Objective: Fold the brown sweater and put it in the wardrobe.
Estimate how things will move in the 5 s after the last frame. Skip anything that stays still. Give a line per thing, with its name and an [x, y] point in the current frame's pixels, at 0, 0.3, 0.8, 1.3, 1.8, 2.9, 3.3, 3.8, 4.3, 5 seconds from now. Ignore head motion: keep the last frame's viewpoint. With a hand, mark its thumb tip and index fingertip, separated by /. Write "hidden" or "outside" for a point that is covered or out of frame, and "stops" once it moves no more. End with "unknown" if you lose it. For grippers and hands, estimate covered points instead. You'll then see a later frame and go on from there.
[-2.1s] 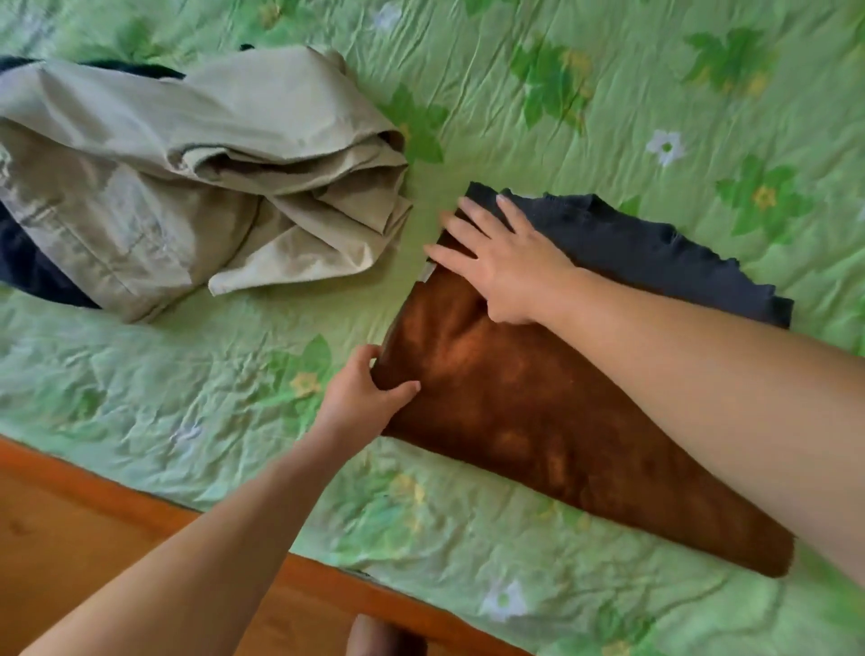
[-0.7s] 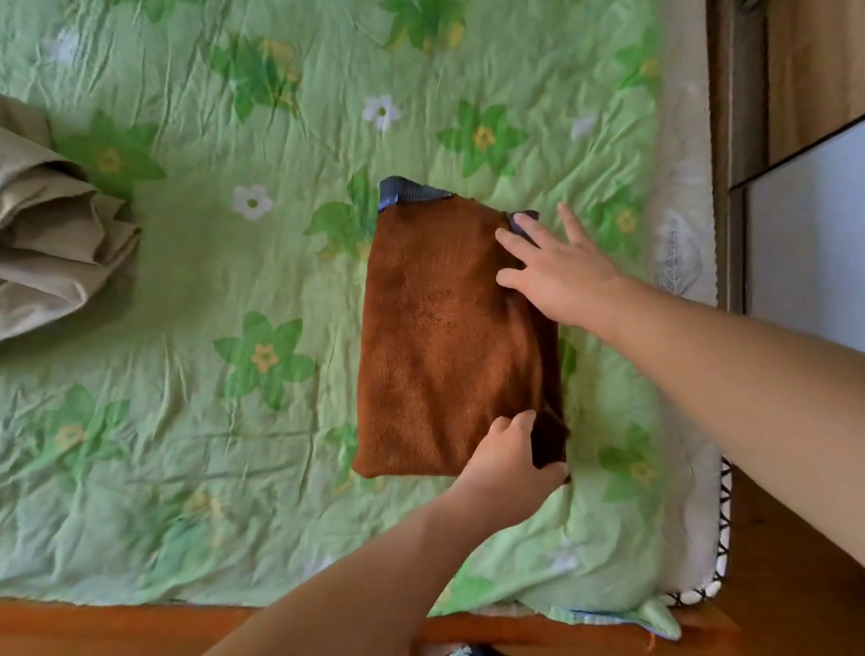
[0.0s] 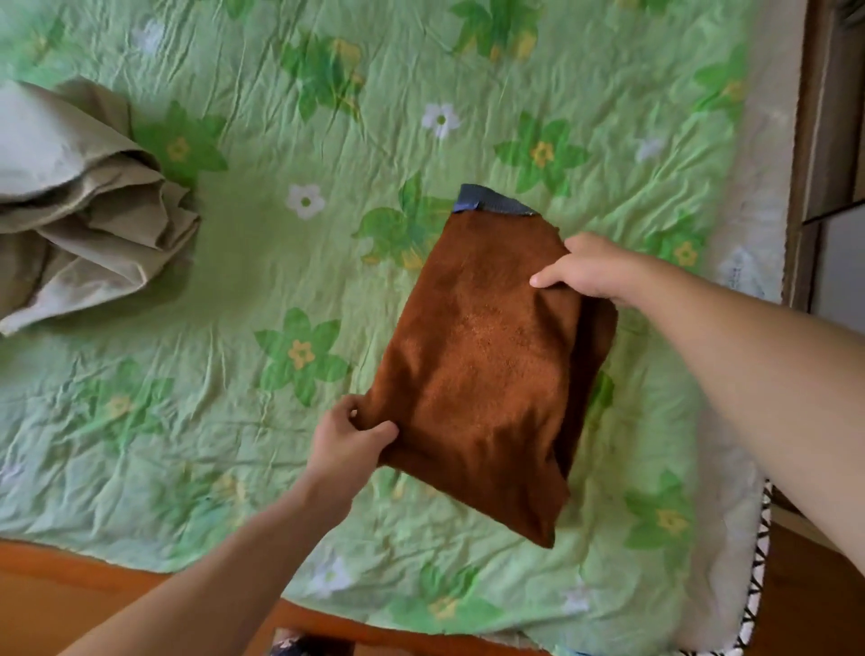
brown sweater with dark trim: [484, 358] [437, 337] [440, 330] [438, 331] [436, 334] hidden hidden hidden hidden hidden
left hand: [393, 430]/[386, 413] [310, 244]/[293, 207] [378, 324]/[371, 272] [367, 337]/[343, 281] [343, 324]/[340, 276] unknown
right hand: [527, 282]/[547, 269] [530, 355]/[532, 355] [436, 339]/[456, 277] [478, 333]/[510, 285] [533, 350]/[538, 307] unknown

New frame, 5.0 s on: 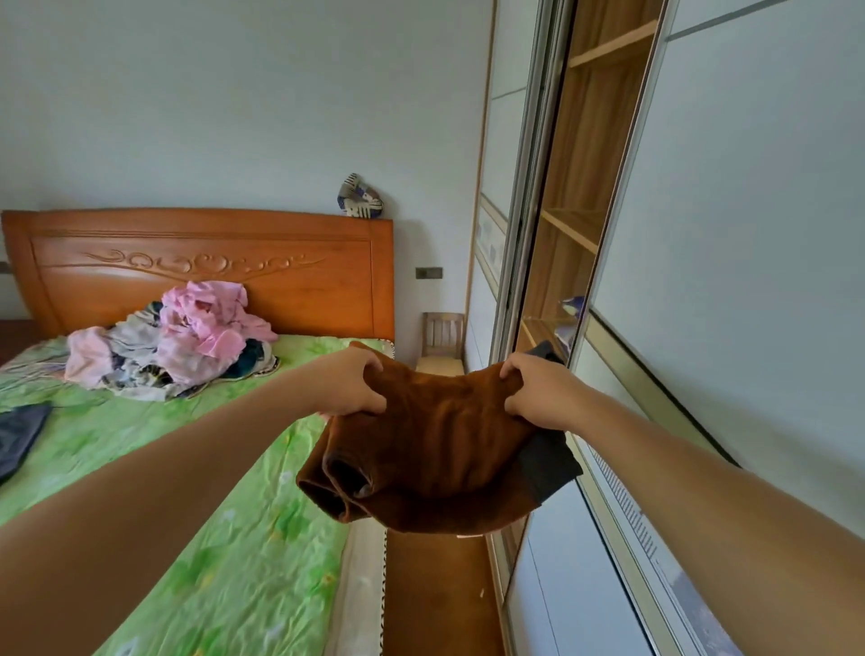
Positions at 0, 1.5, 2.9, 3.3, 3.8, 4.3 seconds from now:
brown sweater with dark trim: [439, 446] [562, 208] [662, 208] [670, 208] [664, 210] [671, 213]
left hand: [385, 405]/[382, 369] [544, 179]/[550, 174] [657, 211]/[668, 204] [664, 214]/[677, 205] [665, 208]/[672, 207] [669, 210]/[681, 205]
right hand: [503, 401]/[496, 376] [620, 175]/[615, 180] [662, 226]/[703, 217] [674, 226]/[711, 218] [685, 216]/[711, 217] [687, 217]/[719, 213]

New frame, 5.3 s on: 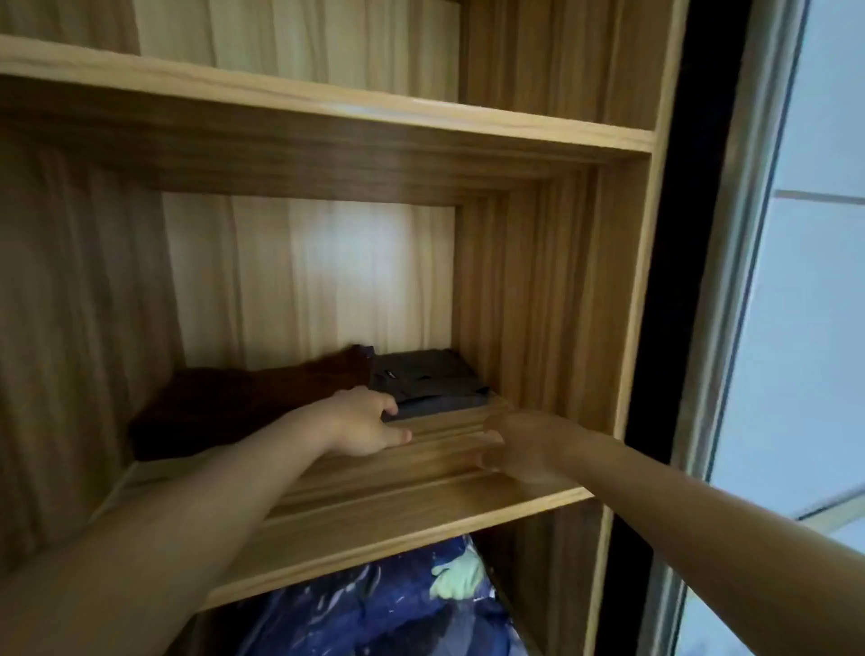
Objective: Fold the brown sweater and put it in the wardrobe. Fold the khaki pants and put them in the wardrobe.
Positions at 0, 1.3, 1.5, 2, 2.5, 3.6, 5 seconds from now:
left hand: [418, 432]/[400, 410] outside outside outside outside outside unknown
right hand: [476, 456]/[482, 432] outside outside outside outside outside unknown

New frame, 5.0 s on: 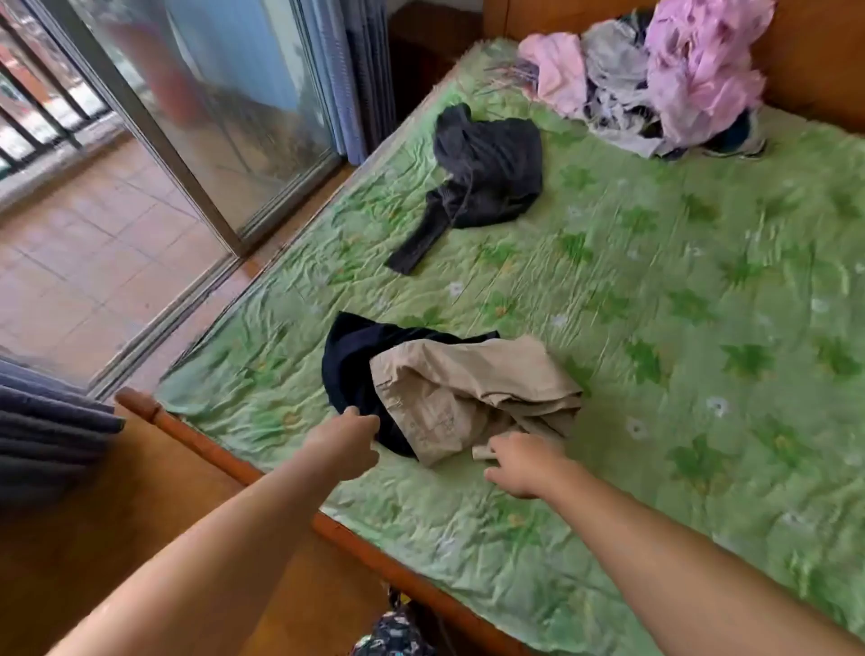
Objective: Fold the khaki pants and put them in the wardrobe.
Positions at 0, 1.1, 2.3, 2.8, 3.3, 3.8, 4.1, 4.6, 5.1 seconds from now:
khaki pants: [473, 392] [493, 376] [751, 420] outside outside outside outside outside outside
left hand: [373, 449]/[372, 432] [426, 374]/[437, 363] [688, 306]/[674, 285] outside unknown
right hand: [482, 468]/[495, 454] [481, 409]/[474, 403] outside unknown

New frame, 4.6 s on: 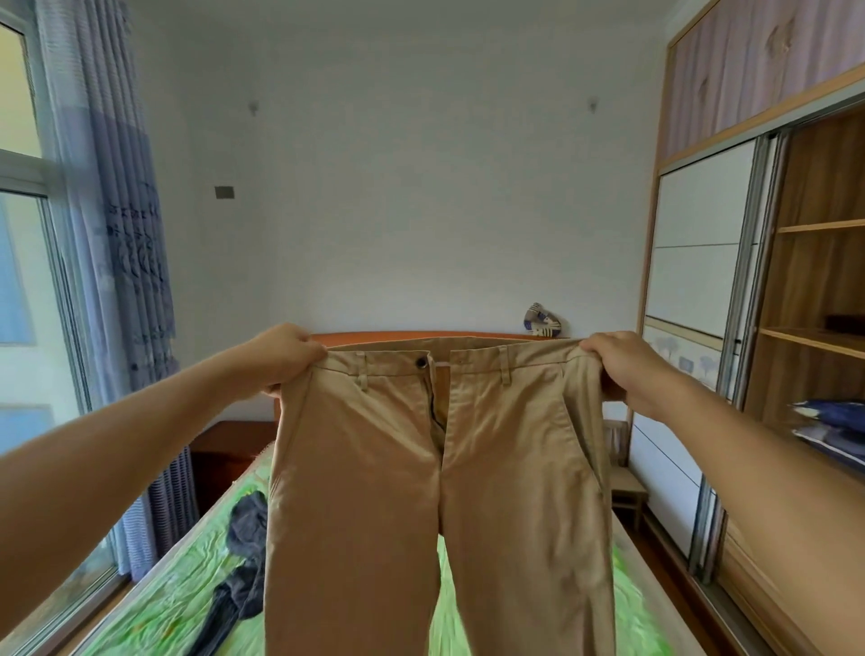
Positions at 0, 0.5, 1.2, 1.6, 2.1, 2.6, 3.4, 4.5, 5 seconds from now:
khaki pants: [439, 500] [447, 523] [452, 530] [448, 499] [452, 473] [424, 455] [382, 440] [345, 452] [421, 469]
left hand: [322, 351]/[316, 368] [442, 373]/[447, 375] [421, 402]/[431, 379] [375, 368]/[392, 328] [421, 352]/[426, 316] [409, 286]/[410, 275] [308, 288]/[312, 275] [363, 293]/[361, 282] [311, 368]/[307, 354]
right hand: [583, 347]/[585, 357] [477, 374]/[441, 375] [458, 420]/[478, 423] [509, 376]/[519, 370] [471, 339]/[466, 301] [512, 488]/[505, 474] [478, 412]/[464, 402] [403, 339]/[402, 318] [445, 332]/[439, 328]

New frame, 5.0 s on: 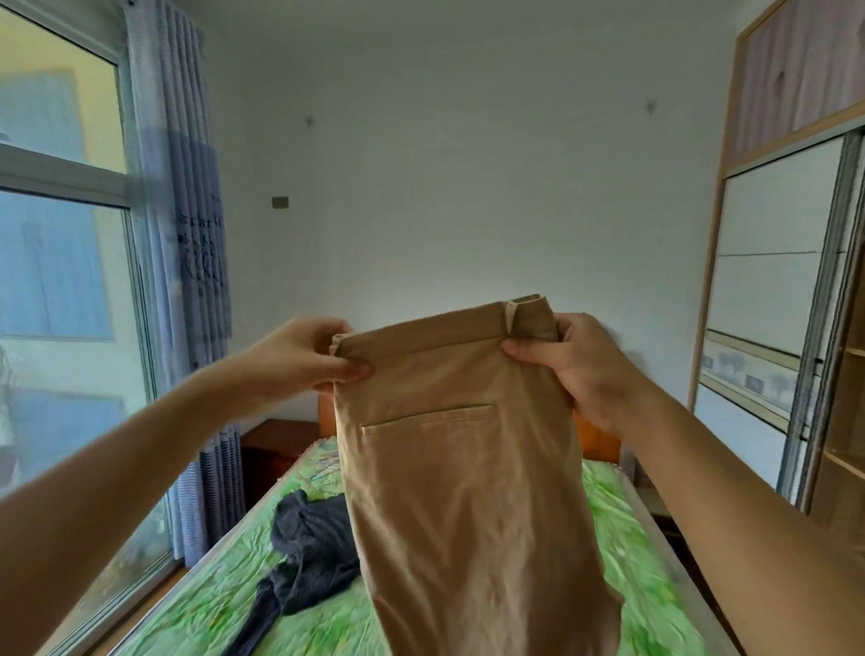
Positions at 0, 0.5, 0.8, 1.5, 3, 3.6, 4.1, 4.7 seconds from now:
khaki pants: [473, 487] [541, 381] [519, 472] outside outside outside outside outside
left hand: [365, 376]/[360, 363] [432, 235]/[434, 213] [447, 309]/[461, 296] outside outside outside outside outside
right hand: [501, 345]/[495, 340] [685, 218]/[643, 203] [612, 320]/[594, 307] outside outside outside outside outside

